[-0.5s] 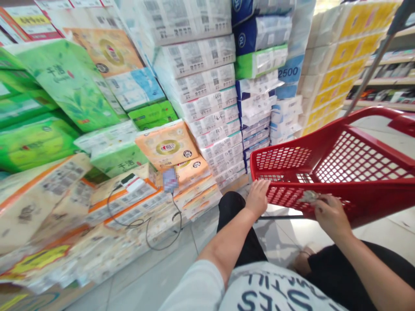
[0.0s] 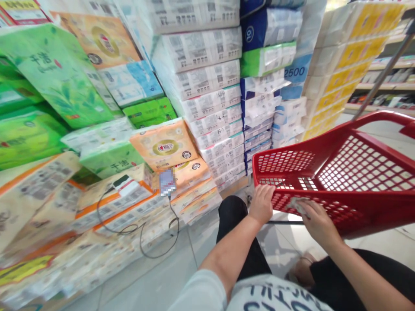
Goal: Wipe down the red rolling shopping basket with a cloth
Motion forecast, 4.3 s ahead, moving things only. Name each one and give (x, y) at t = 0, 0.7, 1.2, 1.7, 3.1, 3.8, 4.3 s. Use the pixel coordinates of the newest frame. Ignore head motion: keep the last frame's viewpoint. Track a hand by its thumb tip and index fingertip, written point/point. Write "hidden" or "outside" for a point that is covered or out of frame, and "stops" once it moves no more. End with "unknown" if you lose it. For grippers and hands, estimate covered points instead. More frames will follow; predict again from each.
small grayish-white cloth: (297, 205) (282, 192) (277, 200) (279, 201) (313, 207) (322, 201) (330, 210)
right hand: (302, 208)/(295, 200) (287, 201)/(278, 194) (276, 206)/(271, 203) (276, 207)/(273, 206) (320, 213)/(310, 205) (327, 207)/(324, 200) (333, 212)/(337, 208)

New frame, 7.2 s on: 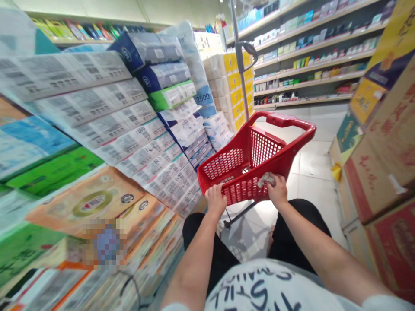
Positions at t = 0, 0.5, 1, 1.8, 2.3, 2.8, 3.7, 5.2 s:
small grayish-white cloth: (266, 180) (258, 180) (245, 183) (232, 185) (228, 194) (223, 193) (223, 199) (216, 193)
left hand: (222, 196)/(223, 184) (222, 196)/(223, 184) (222, 197)/(223, 184) (222, 199)/(223, 184) (221, 198)/(222, 184) (217, 201)/(216, 188) stops
right hand: (269, 181)/(268, 175) (261, 181)/(259, 176) (250, 188)/(245, 183) (238, 187)/(230, 184) (233, 194)/(228, 193) (227, 197)/(223, 196) (225, 202)/(221, 201) (215, 200)/(212, 198)

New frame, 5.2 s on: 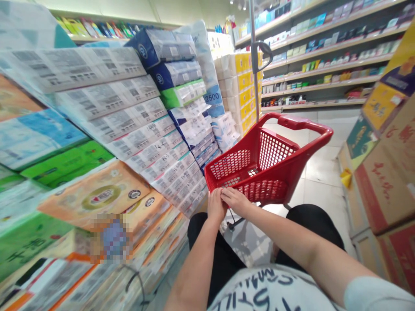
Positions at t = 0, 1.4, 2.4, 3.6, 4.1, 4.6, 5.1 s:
small grayish-white cloth: (224, 194) (234, 194) (245, 192) (255, 190) (259, 190) (258, 183) (264, 178)
right hand: (223, 201)/(220, 198) (236, 197)/(232, 196) (248, 194)/(244, 193) (258, 192)/(252, 189) (263, 191)/(259, 189) (263, 184)/(260, 180) (268, 178)/(266, 174)

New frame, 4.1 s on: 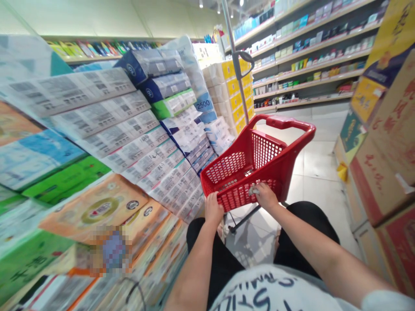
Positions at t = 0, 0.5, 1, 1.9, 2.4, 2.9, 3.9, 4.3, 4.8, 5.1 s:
small grayish-white cloth: (253, 190) (251, 184) (255, 178) (278, 178) (266, 176) (250, 187) (220, 198) (228, 205) (231, 206) (225, 203)
right hand: (257, 191)/(252, 189) (255, 184)/(252, 181) (259, 178)/(257, 175) (280, 179)/(281, 175) (268, 180)/(268, 172) (255, 188)/(249, 184) (226, 200)/(220, 198) (228, 210)/(225, 209) (231, 210)/(227, 210) (229, 204)/(225, 203)

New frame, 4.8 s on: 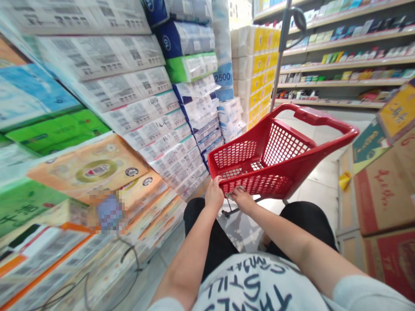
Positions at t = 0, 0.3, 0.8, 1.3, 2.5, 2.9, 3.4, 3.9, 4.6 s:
red rolling shopping basket: (269, 157) (272, 158) (272, 157) (271, 156) (264, 157) (252, 157) (250, 163) stops
small grayish-white cloth: (233, 193) (231, 189) (237, 183) (244, 185) (253, 180) (247, 173) (247, 179) (247, 178) (252, 175)
left hand: (218, 189)/(222, 177) (220, 189)/(226, 180) (222, 189)/(226, 178) (221, 188)/(226, 177) (216, 181)/(219, 173) (209, 182)/(213, 175) (207, 181)/(206, 174) (213, 180)/(208, 169) (219, 182)/(221, 170)
right hand: (232, 197)/(229, 196) (235, 191)/(229, 189) (240, 187)/(234, 185) (246, 189)/(241, 186) (258, 183)/(252, 179) (254, 174)/(247, 170) (254, 181)/(247, 177) (254, 182)/(247, 178) (260, 180)/(252, 177)

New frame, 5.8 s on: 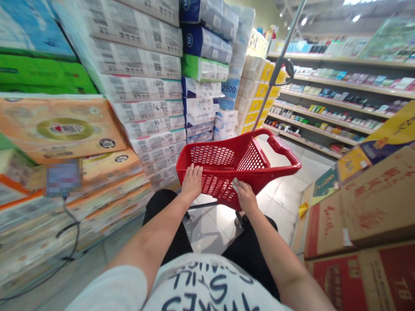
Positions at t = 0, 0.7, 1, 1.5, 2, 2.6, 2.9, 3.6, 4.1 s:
small grayish-white cloth: (235, 183) (219, 185) (212, 186) (204, 177) (198, 178) (191, 184) (197, 187) (221, 184) (235, 179)
left hand: (199, 180)/(202, 167) (199, 180)/(202, 168) (198, 180)/(202, 168) (192, 179)/(195, 167) (189, 180)/(191, 167) (183, 182)/(184, 169) (184, 181)/(187, 168) (193, 181)/(200, 169) (205, 182)/(211, 169)
right hand: (239, 190)/(233, 185) (220, 189)/(215, 184) (214, 187)/(209, 183) (207, 185)/(202, 179) (201, 182)/(195, 177) (193, 185)/(189, 182) (199, 188)/(193, 184) (224, 187)/(219, 183) (239, 186)/(234, 180)

